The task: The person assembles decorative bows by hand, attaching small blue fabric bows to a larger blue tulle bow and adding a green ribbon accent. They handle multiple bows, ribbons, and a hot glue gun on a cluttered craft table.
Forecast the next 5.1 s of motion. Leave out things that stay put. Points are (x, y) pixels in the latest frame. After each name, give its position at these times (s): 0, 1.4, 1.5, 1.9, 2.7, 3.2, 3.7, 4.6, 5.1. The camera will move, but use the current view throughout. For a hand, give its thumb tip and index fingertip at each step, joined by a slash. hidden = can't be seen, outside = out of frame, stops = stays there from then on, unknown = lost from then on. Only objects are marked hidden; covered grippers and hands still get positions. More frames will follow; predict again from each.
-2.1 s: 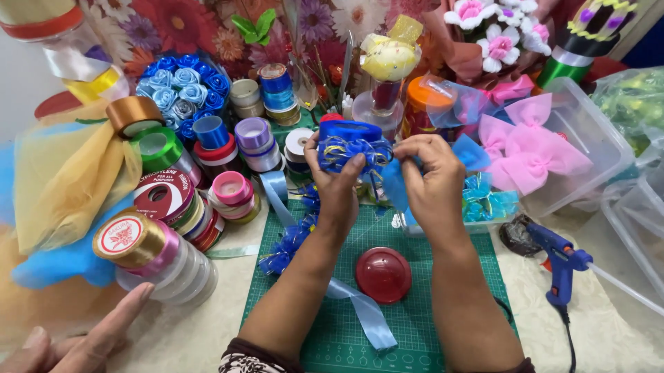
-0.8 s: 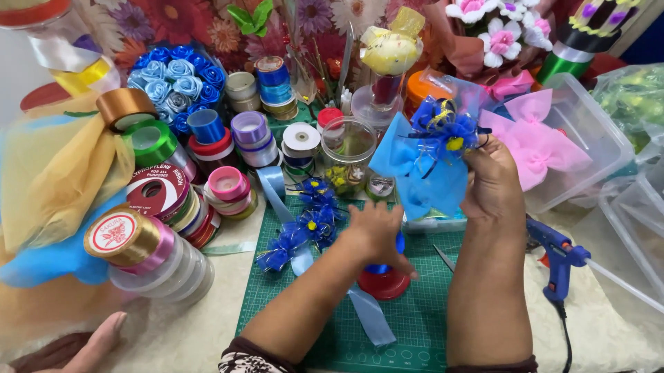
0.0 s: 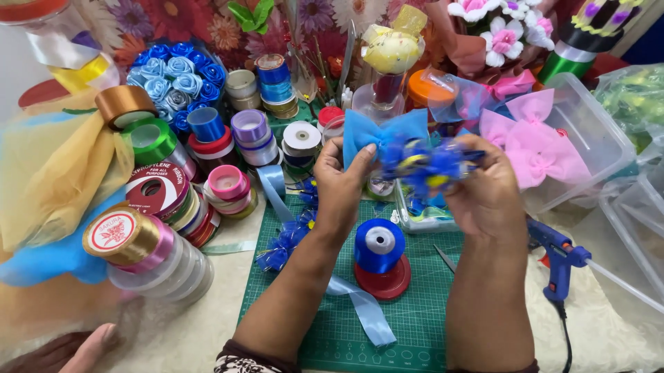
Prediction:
light blue tulle bow: (380, 137) (385, 138) (385, 140) (383, 141) (384, 145) (383, 150) (367, 148) (280, 109) (362, 141)
dark blue bow with gold loops: (427, 166) (388, 146) (388, 146) (385, 147) (385, 150) (387, 153) (369, 150) (281, 115) (362, 143)
left hand: (375, 147)/(367, 146) (384, 150)/(368, 128) (383, 148)/(374, 131) (389, 154)/(371, 135) (375, 148)/(369, 141) (335, 129)/(362, 132) (373, 158)/(342, 117) (287, 115)/(246, 99) (356, 144)/(323, 111)
right hand: (449, 162)/(449, 149) (394, 147)/(414, 109) (395, 146)/(415, 112) (389, 147)/(410, 117) (386, 155)/(401, 124) (390, 156)/(402, 126) (400, 148)/(405, 120) (450, 135)/(468, 108) (407, 147)/(416, 121)

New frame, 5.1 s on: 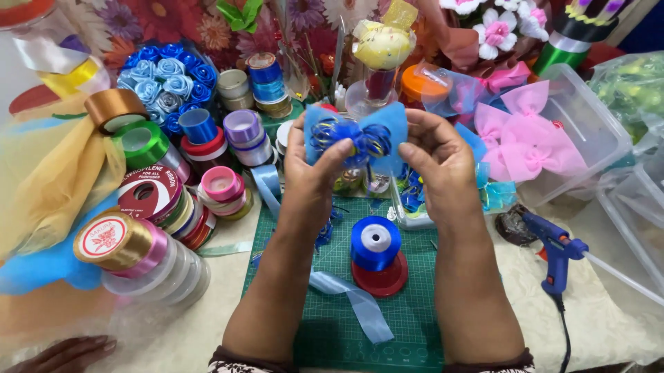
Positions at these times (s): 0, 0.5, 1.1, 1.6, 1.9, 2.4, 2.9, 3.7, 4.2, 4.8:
light blue tulle bow: (355, 138) (382, 147) (363, 138) (382, 167) (388, 163) (421, 146) (411, 144) (376, 128) (364, 139) (336, 126)
dark blue bow with gold loops: (353, 140) (380, 148) (363, 140) (400, 178) (408, 174) (440, 137) (410, 147) stops
teal gold-edged ribbon bow: hidden hidden hidden hidden (445, 151) (440, 140) (458, 137) (383, 125) (377, 140) (340, 134)
light blue tulle bow: (472, 147) (472, 147) (472, 147) (472, 147) (452, 183) (441, 183) (450, 179) (475, 147) stops
left hand: (349, 141)/(315, 108) (382, 155)/(334, 109) (364, 147)/(324, 107) (408, 186)/(384, 148) (421, 179)/(397, 153) (408, 136)/(412, 139) (407, 135)/(405, 129) (373, 133)/(357, 128) (364, 147)/(347, 125) (343, 135)/(327, 122)
right hand: (401, 143)/(409, 116) (435, 130)/(437, 126) (492, 184)/(501, 169) (417, 162)/(413, 139) (458, 129)/(461, 121) (450, 132)/(452, 126) (469, 132)/(473, 127) (392, 134)/(387, 120) (392, 141)/(405, 121) (416, 193)/(406, 191)

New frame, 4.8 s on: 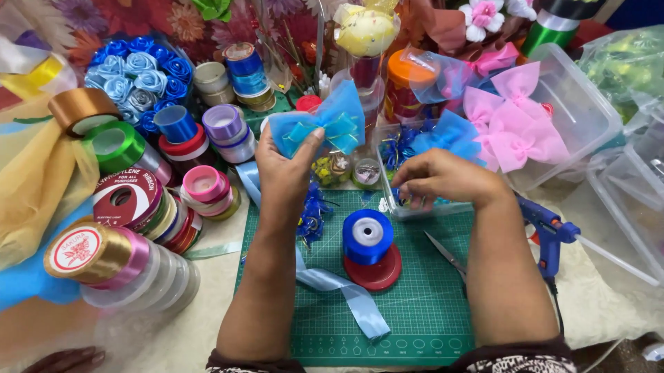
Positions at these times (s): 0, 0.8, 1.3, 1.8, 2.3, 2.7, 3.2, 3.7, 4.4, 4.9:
light blue tulle bow: (317, 122) (317, 124) (316, 125) (315, 123) (323, 127) (328, 129) (339, 128) (347, 130) (347, 132) (332, 130)
teal gold-edged ribbon bow: (323, 131) (322, 133) (321, 134) (319, 131) (328, 133) (331, 137) (341, 136) (342, 139) (346, 138) (335, 138)
small lime green ribbon bow: hidden hidden hidden (405, 150) (409, 147) (418, 124) (355, 179) (359, 138) (360, 136) (342, 136)
left hand: (325, 131)/(308, 118) (323, 130)/(305, 117) (324, 130)/(307, 119) (321, 129)/(303, 116) (329, 131)/(313, 122) (333, 133)/(316, 122) (342, 136)/(327, 122) (347, 137)/(343, 126) (362, 148)/(343, 119) (341, 139)/(314, 105)
right hand: (405, 187)/(395, 186) (412, 152)/(405, 149) (399, 177)/(399, 162) (411, 143)/(412, 145) (413, 131)/(420, 136) (425, 126)/(421, 120) (362, 181)/(368, 141) (359, 139)/(374, 124) (359, 140)/(377, 118) (379, 128)/(383, 114)

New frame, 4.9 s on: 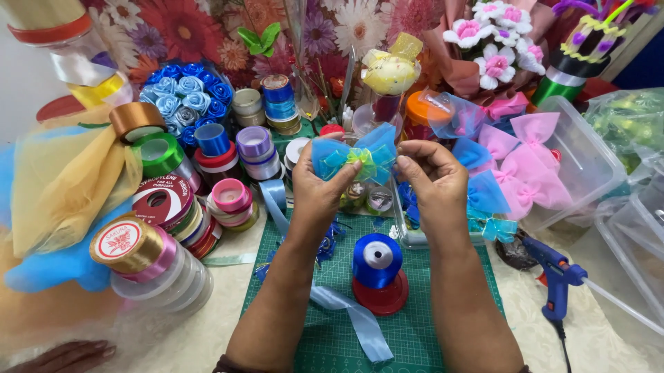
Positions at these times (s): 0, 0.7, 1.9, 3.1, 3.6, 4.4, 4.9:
light blue tulle bow: (354, 155) (359, 157) (369, 163) (368, 165) (366, 164) (389, 174) (403, 176)
teal gold-edged ribbon bow: (356, 163) (360, 165) (367, 168) (367, 168) (369, 168) (406, 177) (458, 162)
small lime green ribbon bow: (362, 162) (363, 164) (368, 167) (369, 171) (375, 169) (418, 177) (467, 160)
left hand: (361, 164)/(339, 133) (366, 161)/(346, 134) (373, 171)/(352, 141) (366, 171)/(336, 133) (360, 173)/(335, 135) (390, 175)/(380, 154) (384, 173)/(379, 155)
right hand: (396, 157)/(400, 145) (387, 157)/(389, 155) (374, 168)/(393, 138) (374, 168)/(390, 139) (362, 176)/(390, 140) (405, 183)/(399, 168) (462, 168)/(466, 153)

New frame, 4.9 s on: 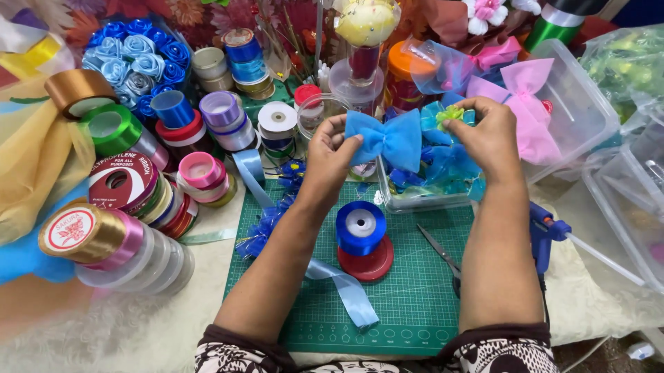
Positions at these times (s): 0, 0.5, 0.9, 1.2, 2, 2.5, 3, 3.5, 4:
light blue tulle bow: (384, 138) (345, 129) (339, 135) (346, 175) (358, 208) (352, 208) stops
dark blue bow with gold loops: hidden (410, 145) (419, 128) (431, 120) (403, 183) (375, 237) (379, 274) (390, 277) (395, 283)
teal gold-edged ribbon bow: (442, 119) (421, 119) stops
small lime green ribbon bow: (449, 116) (417, 118) stops
left hand: (363, 135)/(358, 115) (330, 139)/(319, 112) (322, 135)/(322, 124) (328, 172)/(329, 162) (348, 208)/(335, 183) (390, 257)/(381, 234) (379, 290)/(382, 262) (375, 280)/(377, 281) (377, 306)/(380, 300)
right hand: (448, 125)/(452, 108) (422, 159)/(420, 151) (441, 128)/(440, 120) (455, 126)/(458, 120) (417, 202)/(418, 194) (384, 251)/(395, 248) (389, 290)/(399, 235) (388, 283)/(392, 263) (406, 297)/(412, 278)

